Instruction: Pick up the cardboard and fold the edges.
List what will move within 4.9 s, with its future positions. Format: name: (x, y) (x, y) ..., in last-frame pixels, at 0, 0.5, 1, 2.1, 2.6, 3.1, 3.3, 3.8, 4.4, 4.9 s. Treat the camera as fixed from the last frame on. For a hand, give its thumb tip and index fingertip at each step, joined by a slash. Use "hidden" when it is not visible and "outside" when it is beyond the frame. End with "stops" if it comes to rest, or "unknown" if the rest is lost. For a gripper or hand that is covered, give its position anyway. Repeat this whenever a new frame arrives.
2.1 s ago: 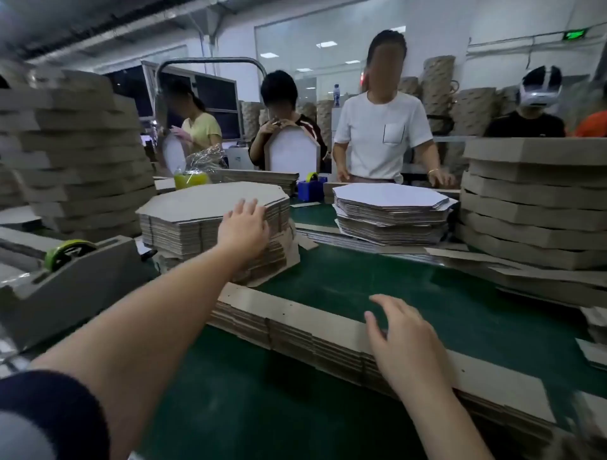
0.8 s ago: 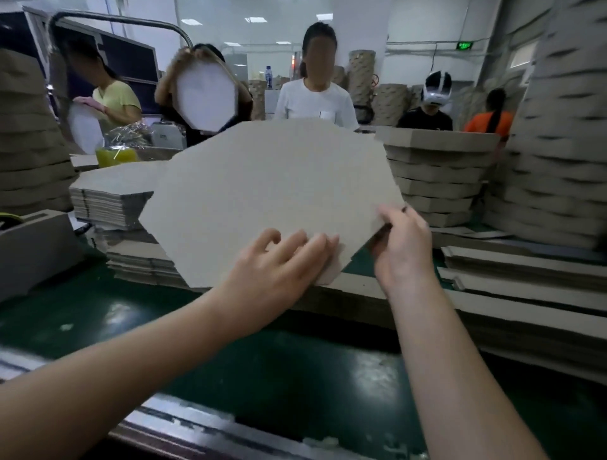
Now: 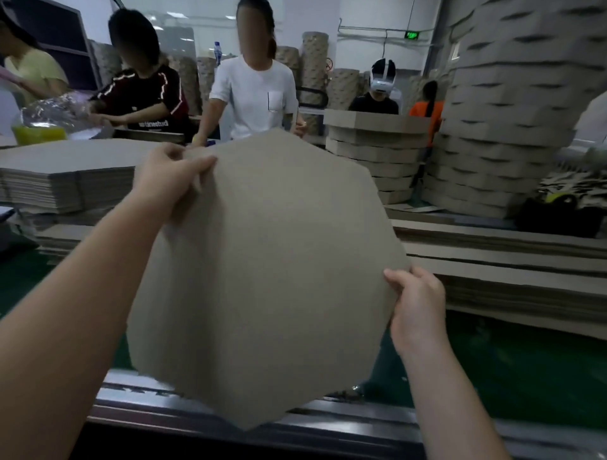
octagonal cardboard sheet: (268, 275) (336, 290) (348, 330) hidden hidden hidden hidden hidden hidden hidden
long creased cardboard strip: (71, 232) (71, 232) (71, 232) (71, 232) (71, 232) (71, 232) (71, 232) (237, 245) (236, 232) (282, 198)
left hand: (218, 155)/(194, 153) (312, 128)/(277, 114) (373, 185)/(344, 167) unknown
right hand: (383, 268)/(385, 249) (349, 179)/(371, 127) (363, 200)/(372, 181) unknown

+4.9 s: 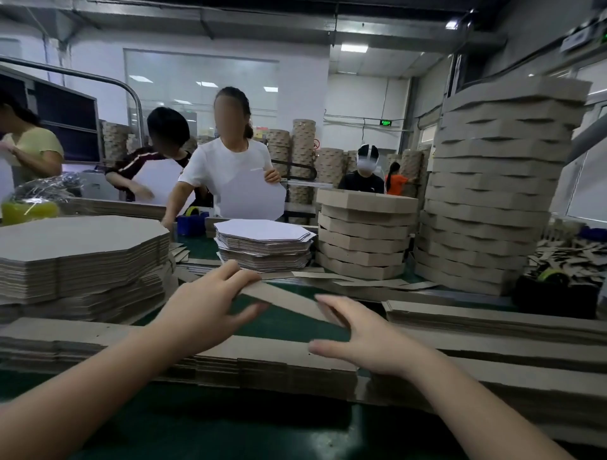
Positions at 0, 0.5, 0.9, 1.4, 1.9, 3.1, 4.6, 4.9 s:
long creased cardboard strip: (285, 300) (315, 301) (361, 318) (497, 384) outside (441, 435) outside outside
left hand: (269, 303)/(267, 272) (299, 339)/(307, 272) (322, 354)/(352, 322) outside/(453, 387) outside/(535, 435) outside/(404, 451) outside/(400, 459) outside
right hand: (306, 348)/(310, 292) (339, 335)/(329, 287) (448, 380)/(421, 316) outside outside outside/(477, 455) outside outside

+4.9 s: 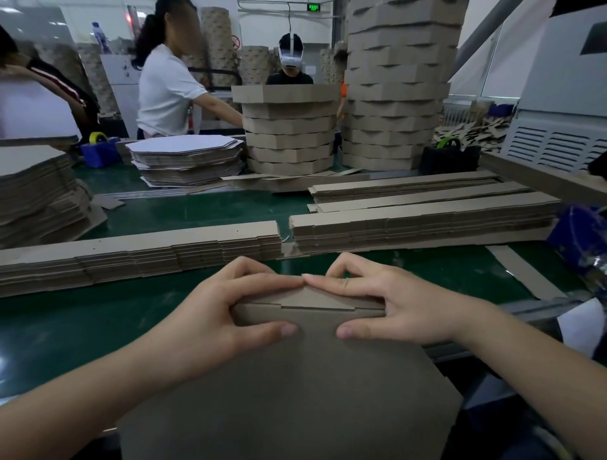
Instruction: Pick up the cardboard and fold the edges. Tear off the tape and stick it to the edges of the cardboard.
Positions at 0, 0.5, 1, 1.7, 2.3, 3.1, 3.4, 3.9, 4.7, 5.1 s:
octagonal cardboard sheet: (294, 398) (298, 391) (300, 389) (338, 435) (340, 430) (339, 425) (329, 428) (323, 424) (342, 406) (339, 403)
long creased cardboard strip: (308, 299) (340, 304) (357, 301) (405, 319) (435, 326) (428, 321) (417, 318) (400, 317) (399, 312) (397, 309)
blue tape dispenser: (582, 243) (582, 243) (582, 243) (582, 243) outside (586, 246) (490, 279) (469, 281) stops
left hand: (301, 335)/(307, 283) (322, 312)/(350, 294) (338, 314)/(361, 295) (374, 332)/(404, 325) (418, 323)/(441, 317) (405, 318)/(432, 317) (398, 318)/(424, 315) (378, 328)/(410, 314) (371, 328)/(404, 321) (377, 323)/(402, 313)
right hand: (333, 329)/(301, 278) (341, 328)/(311, 277) (337, 328)/(315, 256) (414, 278)/(400, 255) (604, 257)/outside (576, 250)/outside (482, 274)/(537, 279) (494, 245)/(488, 267) (484, 248)/(498, 255) (496, 293)/(517, 318)

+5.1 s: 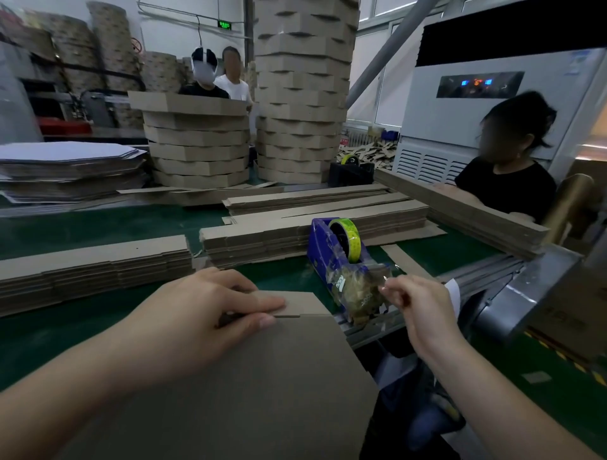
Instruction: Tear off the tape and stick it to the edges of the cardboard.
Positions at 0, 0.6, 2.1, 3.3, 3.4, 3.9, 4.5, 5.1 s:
octagonal cardboard sheet: (242, 403) (234, 420) (221, 445) (229, 439) (227, 439) (248, 409) (220, 416) (211, 413)
long creased cardboard strip: (296, 304) (297, 305) (297, 313) (258, 316) (249, 317) (269, 301) (247, 326) (252, 319)
piece of clear tape: (381, 281) (337, 287) (271, 337) hidden hidden hidden hidden hidden
left hand: (277, 319)/(301, 307) (271, 317)/(303, 301) (290, 313)/(269, 322) (297, 357)/(292, 284) (282, 358)/(292, 279) (214, 355)/(245, 282) (231, 350)/(264, 314) (215, 344)/(249, 313)
right hand: (384, 282)/(398, 300) (329, 298)/(328, 301) (271, 335)/(273, 373) (292, 283)/(285, 331) (293, 304)/(294, 346) (309, 297)/(286, 282) (259, 312)/(247, 294) (273, 301)/(266, 309)

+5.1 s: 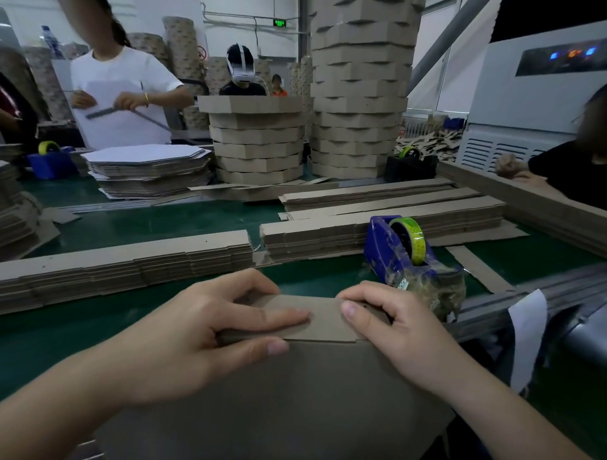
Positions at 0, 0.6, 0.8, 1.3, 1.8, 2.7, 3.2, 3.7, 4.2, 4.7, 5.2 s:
octagonal cardboard sheet: (280, 408) (309, 410) (304, 414) (321, 405) (306, 407) (278, 413) (280, 415) (286, 420) (298, 416) (302, 393) (361, 409)
long creased cardboard strip: (318, 320) (358, 318) (358, 317) (363, 313) (357, 307) (345, 307) (349, 307) (345, 305) (338, 310) (355, 294) (380, 294)
piece of clear tape: hidden hidden hidden (447, 258) (433, 299) (327, 331) (328, 324) hidden hidden hidden hidden
left hand: (285, 343)/(315, 315) (330, 349)/(366, 325) (327, 343)/(361, 325) (333, 335)/(362, 314) (332, 328)/(348, 307) (319, 327)/(327, 298) (343, 316)/(327, 311) (338, 330)/(330, 314) (367, 355)/(361, 294) (297, 343)/(335, 271) (328, 380)/(364, 289)
right hand: (337, 303)/(329, 310) (449, 246)/(443, 261) (440, 260)/(436, 267) (457, 266)/(464, 272) (427, 300)/(431, 308) (328, 318)/(317, 350) (320, 331)/(308, 345) (372, 310)/(362, 322) (366, 273)/(342, 299) (388, 292)/(387, 300) (431, 280)/(411, 278)

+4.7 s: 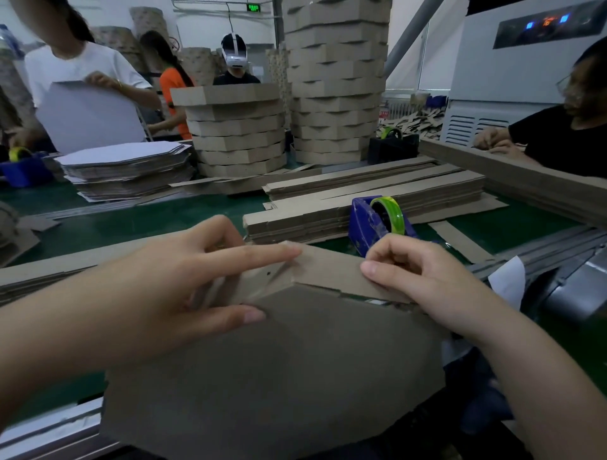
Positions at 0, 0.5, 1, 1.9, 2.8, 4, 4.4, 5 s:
octagonal cardboard sheet: (280, 370) (333, 378) (320, 394) (291, 393) (306, 385) (326, 366) (328, 366) (333, 364)
long creased cardboard strip: (327, 271) (348, 268) (314, 304) (308, 298) (328, 291) (333, 285) (336, 283) (346, 281)
left hand: (268, 321)/(305, 251) (295, 352)/(330, 264) (311, 343)/(327, 301) (281, 334)/(323, 290) (286, 344)/(317, 298) (292, 326)/(324, 283) (294, 326)/(327, 283) (303, 324)/(338, 282)
right hand: (361, 267)/(363, 276) (396, 251)/(383, 252) (332, 280)/(329, 278) (321, 274)/(319, 281) (428, 223)/(426, 244) (388, 215)/(393, 218) (404, 236)/(414, 252) (423, 232)/(423, 234)

